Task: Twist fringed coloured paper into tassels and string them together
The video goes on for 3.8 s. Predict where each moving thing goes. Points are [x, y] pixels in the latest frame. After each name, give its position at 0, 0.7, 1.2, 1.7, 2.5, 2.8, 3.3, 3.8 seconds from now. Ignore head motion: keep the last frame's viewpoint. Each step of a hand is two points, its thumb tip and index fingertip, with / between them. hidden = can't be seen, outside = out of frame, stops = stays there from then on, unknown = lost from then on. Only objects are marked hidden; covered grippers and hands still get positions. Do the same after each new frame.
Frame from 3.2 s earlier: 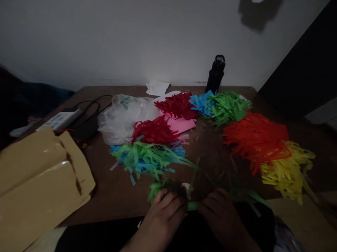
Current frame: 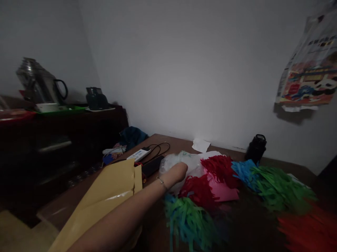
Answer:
left hand: [193, 171]/[192, 167] [193, 177]/[191, 179] outside outside outside outside outside outside

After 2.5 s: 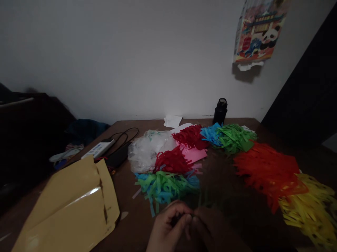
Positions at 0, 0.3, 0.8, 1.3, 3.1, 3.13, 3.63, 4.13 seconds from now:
green fringed paper tassel: [194, 214] [195, 218] [193, 219] [194, 219] [212, 203] [212, 204] [205, 238] [198, 235]
right hand: [197, 218]/[195, 224] [198, 225]/[194, 220] [200, 224]/[196, 225] [199, 224]/[197, 228] [206, 238]/[201, 246] [207, 237]/[202, 249] [221, 206]/[216, 209] [216, 204]/[210, 205]

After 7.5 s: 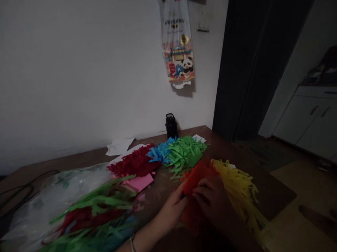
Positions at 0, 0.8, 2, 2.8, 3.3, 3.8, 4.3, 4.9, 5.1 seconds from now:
left hand: [191, 200]/[196, 178] [190, 196]/[195, 176] [189, 198]/[194, 177] [192, 186]/[198, 176] [192, 186]/[198, 177] [191, 186]/[197, 176] [192, 186]/[197, 176] [192, 188]/[198, 176] [196, 194]/[196, 176]
right hand: [197, 192]/[193, 192] [201, 190]/[199, 194] [207, 192]/[202, 195] [203, 189]/[202, 197] [203, 204]/[204, 197] [208, 198]/[204, 200] [206, 218]/[205, 202] [210, 197]/[206, 200] [208, 194]/[205, 197]

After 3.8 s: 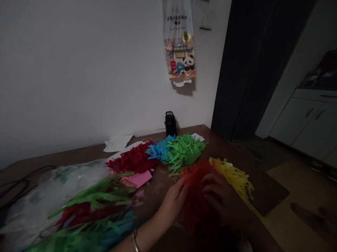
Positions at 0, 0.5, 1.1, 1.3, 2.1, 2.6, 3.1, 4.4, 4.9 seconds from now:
stack of orange fringed paper: [199, 188] [198, 188] [198, 188] [198, 187] [197, 185] [199, 188] [204, 188] [177, 142] [182, 154]
left hand: [190, 183]/[196, 174] [191, 183]/[196, 173] [191, 185]/[196, 174] [195, 190]/[194, 174] [191, 187]/[197, 192] [187, 191]/[197, 175] [188, 188]/[196, 180] [194, 142]/[192, 138] outside/[232, 223]
right hand: [206, 195]/[203, 196] [204, 214]/[203, 198] [208, 193]/[204, 197] [206, 191]/[203, 194] [199, 190]/[192, 176] [207, 174]/[200, 179] [223, 162]/[215, 162] unknown

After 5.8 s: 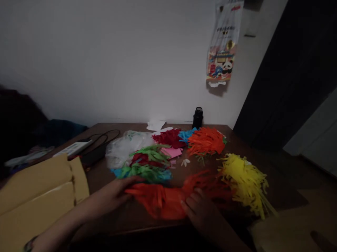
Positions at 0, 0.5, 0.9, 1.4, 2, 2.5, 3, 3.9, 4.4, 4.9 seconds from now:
orange fringed paper sheet: [174, 200] [175, 193] [172, 189] [171, 189] [172, 187] [170, 189] [168, 193] stops
left hand: [138, 192]/[146, 181] [169, 208]/[175, 208] [169, 192]/[170, 201] [171, 193]/[170, 201] [171, 195]/[171, 194] [172, 195]/[172, 193] [170, 198]/[170, 201] [158, 216]/[163, 209] [162, 213]/[168, 218] [160, 214]/[167, 217]
right hand: [192, 208]/[182, 204] [197, 218]/[192, 211] [194, 220]/[193, 222] [181, 215]/[178, 201] [193, 200]/[192, 194] outside outside [179, 213]/[176, 211] [174, 213]/[173, 211] [200, 178]/[199, 171]

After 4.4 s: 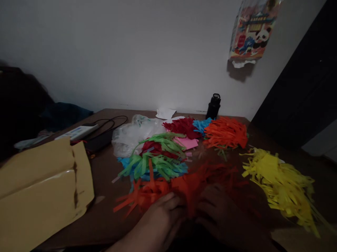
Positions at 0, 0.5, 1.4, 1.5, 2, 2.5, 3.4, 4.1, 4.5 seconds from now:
orange fringed paper sheet: [189, 192] [187, 192] [188, 194] [188, 194] [189, 195] [190, 196] [184, 205] [191, 200] [190, 200]
left hand: [183, 216]/[192, 223] [180, 217]/[190, 222] [179, 215]/[186, 223] [178, 215]/[187, 222] [179, 218]/[188, 221] [183, 220]/[190, 218] [168, 202]/[168, 189] [182, 214]/[189, 218] [173, 195]/[178, 198]
right hand: [198, 217]/[196, 214] [224, 174]/[221, 165] [206, 209]/[197, 211] [204, 212]/[196, 212] [205, 210]/[199, 215] [207, 213]/[199, 222] [208, 219]/[194, 214] [211, 207]/[202, 210] [207, 199]/[202, 202]

